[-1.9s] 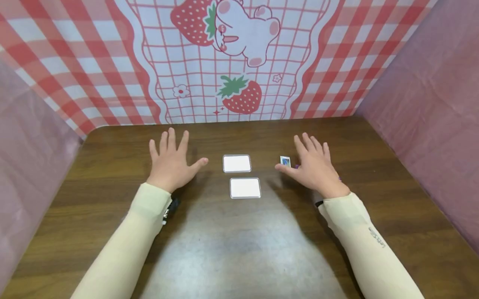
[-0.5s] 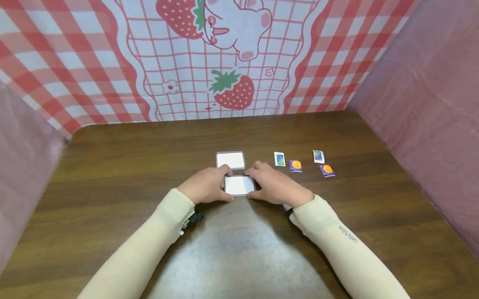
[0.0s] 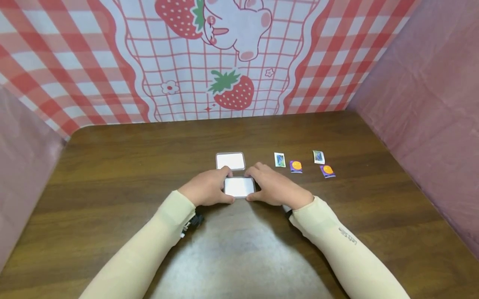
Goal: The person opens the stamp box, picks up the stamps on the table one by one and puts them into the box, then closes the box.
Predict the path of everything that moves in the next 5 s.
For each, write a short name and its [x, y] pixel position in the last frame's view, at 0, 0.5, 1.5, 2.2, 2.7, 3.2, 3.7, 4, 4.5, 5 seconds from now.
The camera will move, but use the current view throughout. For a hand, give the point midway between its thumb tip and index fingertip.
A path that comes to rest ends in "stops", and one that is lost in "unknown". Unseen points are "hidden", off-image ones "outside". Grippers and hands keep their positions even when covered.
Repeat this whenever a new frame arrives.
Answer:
clear plastic lid: [239, 187] [240, 188] [241, 189] [247, 183] [247, 176] [272, 148] [298, 140] [298, 147] [300, 151] [299, 151]
right hand: [251, 187] [252, 189] [253, 190] [258, 185] [258, 178] [285, 155] [308, 148] [308, 154] stops

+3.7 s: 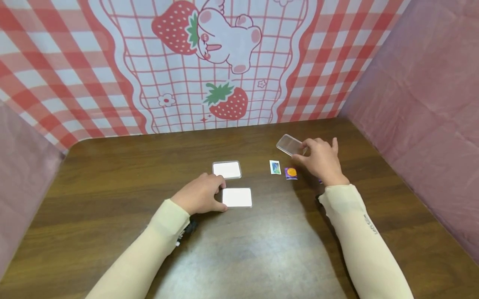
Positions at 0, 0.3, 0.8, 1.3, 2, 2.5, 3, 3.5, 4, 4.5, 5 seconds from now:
white stamp box base: [237, 198] [237, 198] [237, 198] [237, 199] [237, 199] [235, 198] [237, 198] [239, 199] [234, 202] [219, 202] [204, 198]
clear plastic lid: [291, 146] [292, 153] [293, 157] stops
left hand: [230, 199] [230, 199] [230, 199] [231, 200] [231, 199] [230, 199] [231, 199] [237, 198] [230, 199] [217, 196] [200, 189]
right hand: [301, 154] [302, 159] [303, 163] [302, 161] [269, 174] [256, 197] [255, 198] [259, 196] [263, 195] stops

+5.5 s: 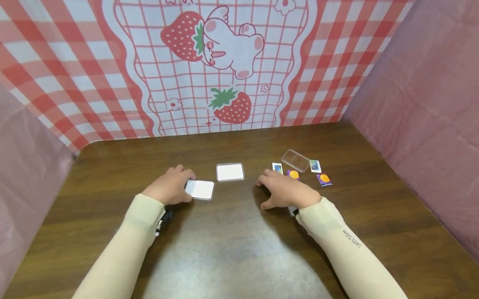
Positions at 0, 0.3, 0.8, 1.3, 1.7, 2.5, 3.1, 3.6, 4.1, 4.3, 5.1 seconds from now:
white stamp box base: [230, 173] [230, 173] [230, 173] [232, 174] [238, 185] [244, 201] stops
clear plastic lid: [230, 171] [230, 171] [230, 171] [232, 173] [238, 183] [244, 200] stops
left hand: [199, 187] [213, 173] [228, 171] [230, 175] [234, 187] [239, 203] stops
right hand: [264, 197] [264, 196] [264, 195] [264, 194] [264, 194] [265, 194] [258, 201] stops

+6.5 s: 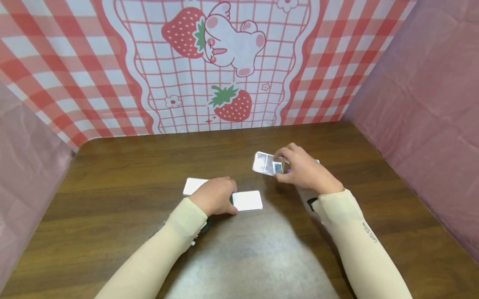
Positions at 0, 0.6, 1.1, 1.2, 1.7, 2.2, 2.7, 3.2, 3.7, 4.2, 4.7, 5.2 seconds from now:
clear plastic lid: [268, 164] [274, 152] [267, 144] [265, 146] [261, 150] stops
right hand: [281, 166] [285, 156] [278, 148] [277, 148] [272, 152] [273, 153] [277, 159] [289, 165] [292, 169] [295, 172] stops

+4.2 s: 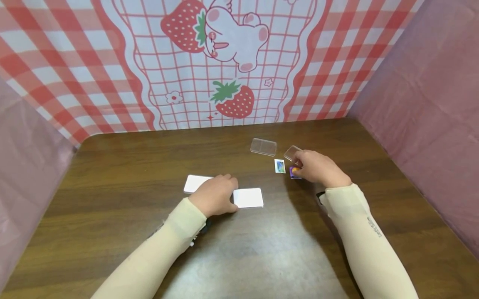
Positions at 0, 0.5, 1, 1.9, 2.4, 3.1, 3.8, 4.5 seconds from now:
purple and orange stamp: [296, 173] [296, 173] [295, 172] [289, 177] [281, 178] [274, 183] [271, 183] [239, 191]
right hand: [298, 171] [299, 171] [299, 173] [298, 171] [288, 173] [281, 177] [276, 178] [244, 184]

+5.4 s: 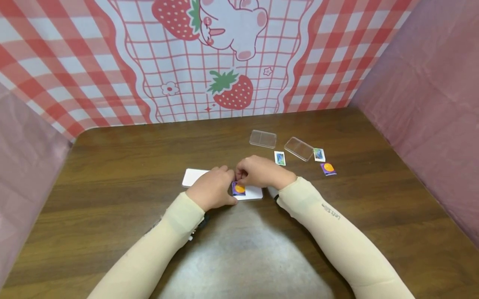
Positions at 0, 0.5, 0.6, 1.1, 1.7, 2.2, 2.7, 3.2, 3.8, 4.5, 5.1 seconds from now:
right hand: [245, 182] [244, 182] [244, 182] [244, 181] [245, 182] [246, 181] [285, 154] [322, 153] [330, 170] stops

